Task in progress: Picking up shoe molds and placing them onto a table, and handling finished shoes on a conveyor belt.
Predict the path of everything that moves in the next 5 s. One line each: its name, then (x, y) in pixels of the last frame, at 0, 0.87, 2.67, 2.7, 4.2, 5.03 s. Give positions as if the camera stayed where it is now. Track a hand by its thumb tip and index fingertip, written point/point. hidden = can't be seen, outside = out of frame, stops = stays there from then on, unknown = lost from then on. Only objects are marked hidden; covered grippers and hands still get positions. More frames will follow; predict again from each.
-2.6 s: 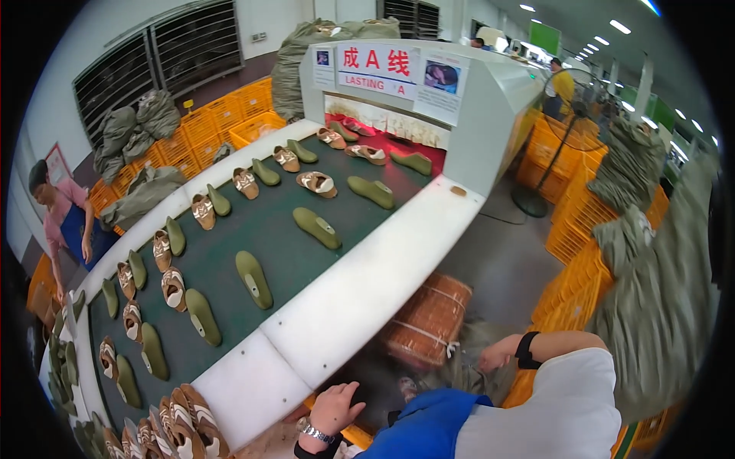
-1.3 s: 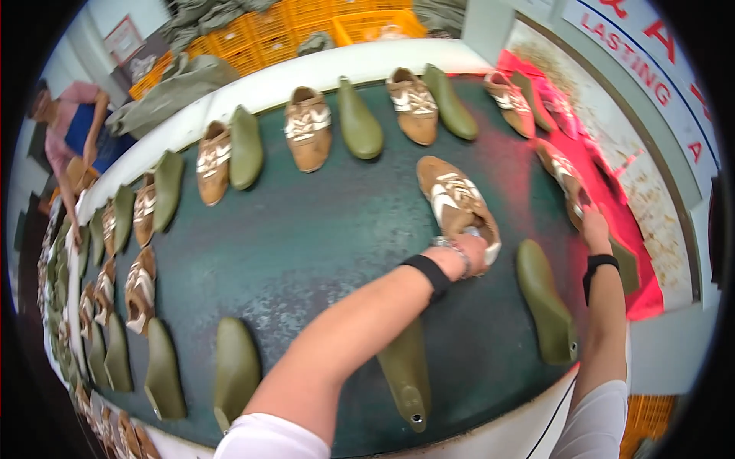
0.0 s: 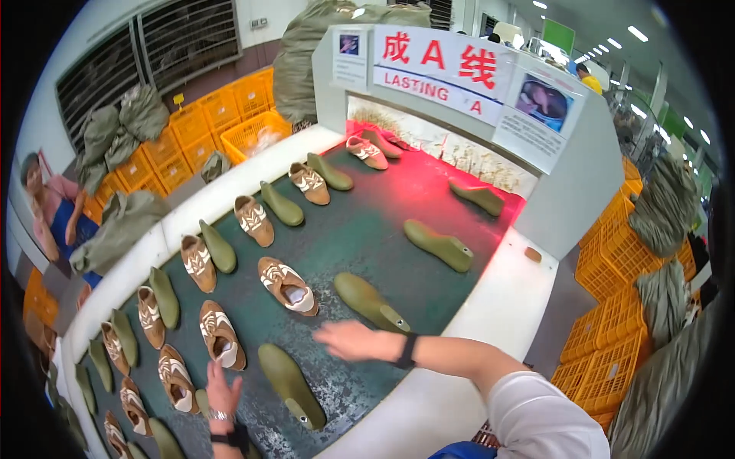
left hand: (243, 383)/(224, 363) outside unknown
right hand: (334, 351)/(326, 342) outside outside outside unknown

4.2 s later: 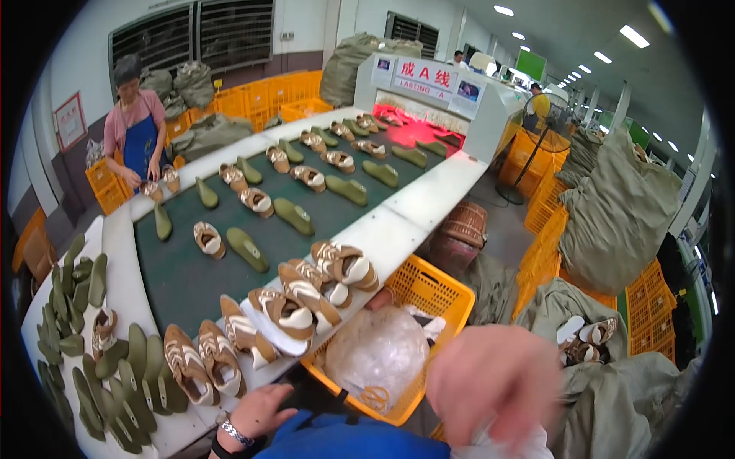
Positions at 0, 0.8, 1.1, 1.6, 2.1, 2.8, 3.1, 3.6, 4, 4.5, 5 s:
green shoe mold: (113, 357) (113, 357) (108, 359) (121, 332) (190, 278) (190, 270) stops
brown sneaker with white stripes: (220, 358) (220, 358) (220, 358) (220, 358) (220, 358) (219, 353) (211, 353) (138, 222) (173, 264) (172, 257) (172, 257)
brown sneaker with white stripes: (187, 365) (187, 365) (187, 365) (187, 365) (187, 365) (187, 365) (187, 365) (187, 365) (187, 365) (187, 365) (202, 353)
left hand: (296, 413)/(291, 391) (134, 396)/(126, 382) (150, 385)/(138, 371) (156, 383)/(142, 365) (152, 381)/(140, 364) (149, 377)/(135, 358) (153, 379)/(138, 362) (156, 384)/(141, 372) (156, 388)/(142, 377) (156, 382)/(140, 370) (119, 318)/(112, 313)

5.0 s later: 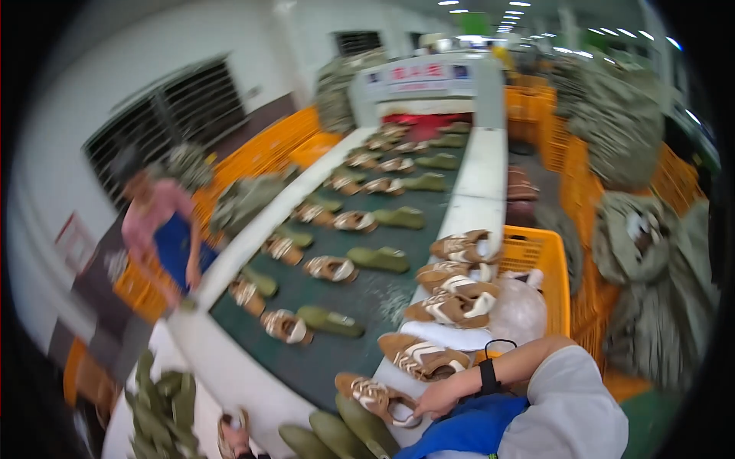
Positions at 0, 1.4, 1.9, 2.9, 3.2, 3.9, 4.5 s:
brown sneaker with white stripes: (233, 434) (392, 384) (393, 377) stops
brown sneaker with white stripes: (377, 398) (416, 354) (415, 352) (428, 342) stops
green shoe mold: outside outside outside outside outside (260, 414) (260, 414)
left hand: (244, 416)/(231, 414) (426, 418)/(412, 410) outside outside outside outside outside
right hand: (436, 416)/(412, 415) (454, 373)/(444, 366) (458, 390)/(437, 392) (358, 450)/(351, 435) (360, 451)/(354, 437) (359, 453)/(354, 439) (355, 457)/(351, 442)

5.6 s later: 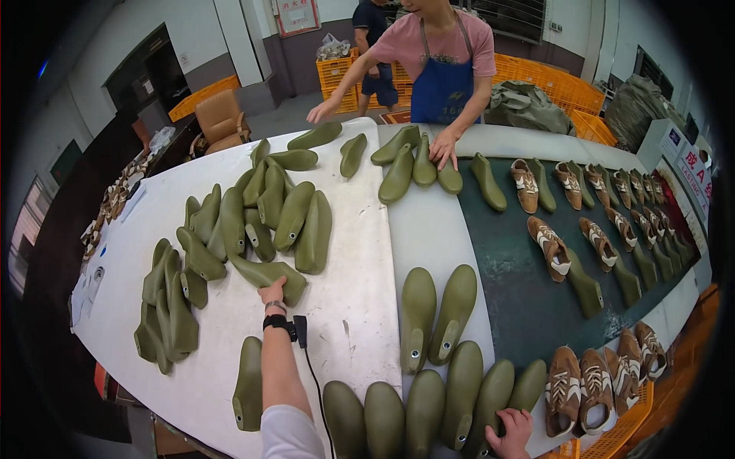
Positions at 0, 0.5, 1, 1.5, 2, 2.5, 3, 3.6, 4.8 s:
green shoe mold: (270, 277) (383, 325) stops
green shoe mold: (260, 235) (260, 235) (260, 235) (262, 249) (351, 322) stops
green shoe mold: (193, 286) (193, 286) (193, 286) (193, 286) (193, 286) (195, 276) (258, 337) (320, 346) (320, 346)
green shoe mold: (181, 316) (181, 316) (181, 316) (181, 316) (181, 316) (181, 316) (181, 316) (193, 303) (289, 373)
left hand: (281, 276)/(259, 285) (361, 335)/(359, 323) (295, 266)/(276, 253) (267, 278)/(258, 279) (354, 369)/(350, 353) (206, 290)/(197, 292) (250, 359)/(259, 360) (203, 341)/(177, 312) (215, 408)/(196, 397)
right hand: (490, 428)/(502, 412) (489, 426)/(500, 412) (494, 425)/(502, 409) (495, 423)/(502, 408) (496, 417)/(502, 403) (503, 419)/(508, 403) (497, 416)/(503, 401) (500, 417)/(504, 402) (480, 400)/(487, 389)

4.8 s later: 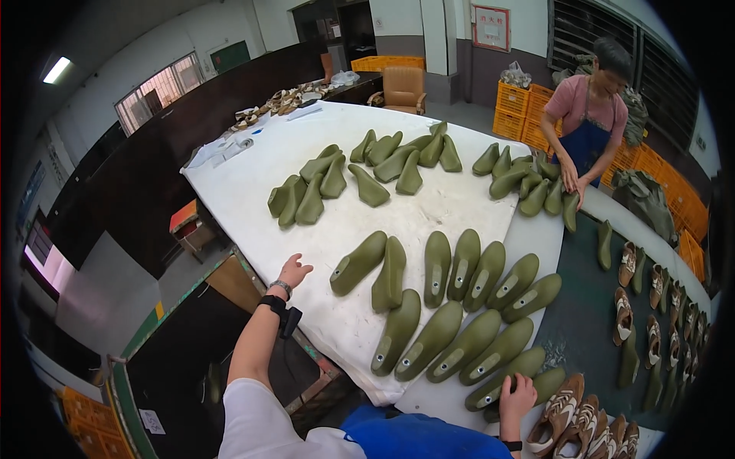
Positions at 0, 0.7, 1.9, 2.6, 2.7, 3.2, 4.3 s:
green shoe mold: (280, 197) (285, 197) (362, 242) (364, 236) stops
green shoe mold: (318, 164) (318, 164) (318, 164) (316, 169) (317, 170) (377, 186) (313, 222)
green shoe mold: (369, 186) (369, 186) (369, 186) (375, 178) (378, 179) (437, 190) (478, 182)
green shoe mold: hidden (324, 173) (324, 173) (324, 173) (324, 173) (385, 204) (413, 268)
green shoe mold: (333, 177) (333, 177) (333, 177) (333, 177) (333, 177) (403, 187) (445, 198)
left hand: (312, 267)/(299, 254) (282, 207)/(273, 198) (345, 235)/(351, 226) (312, 185)/(305, 173) (313, 187)/(306, 174) (374, 204)/(367, 188) (285, 235)/(299, 244)
right hand: (509, 382)/(519, 377) (451, 229)/(448, 214) (376, 256)/(373, 241) (380, 208)/(375, 186) (385, 210)/(379, 187) (436, 218)/(439, 193) (424, 249)/(427, 235)

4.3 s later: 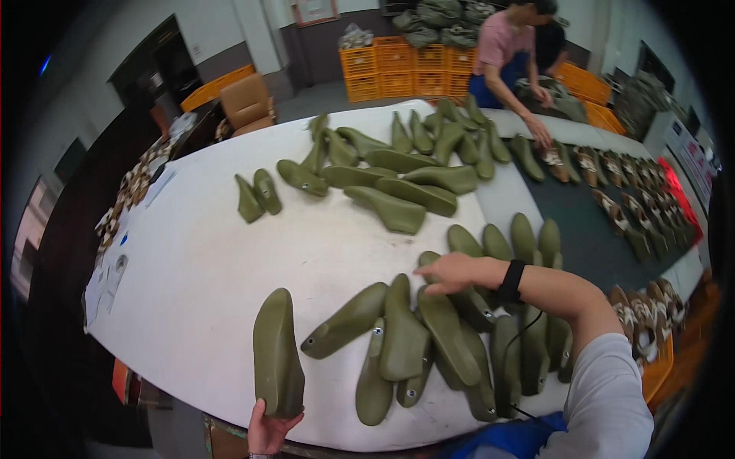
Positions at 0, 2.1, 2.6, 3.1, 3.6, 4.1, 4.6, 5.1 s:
brown sneaker with white stripes: hidden hidden (645, 324) (645, 324) (645, 324) (645, 324) (649, 324) (661, 254)
green shoe mold: (248, 200) (266, 228) (565, 304) (679, 253) (632, 243) (672, 248) stops
left hand: (265, 397)/(282, 386) (269, 248)/(261, 236) (485, 381)/(499, 336) (618, 352)/(612, 338) (595, 358)/(594, 339) (591, 352)/(592, 333) (616, 350)/(627, 325) (620, 365)/(631, 342)
right hand: (429, 293)/(414, 271) (564, 354)/(566, 341) (590, 352)/(569, 333) (666, 261)/(658, 255) (621, 258)/(623, 253) (645, 296)/(640, 288) (645, 352)/(651, 332) (665, 278)/(667, 265)

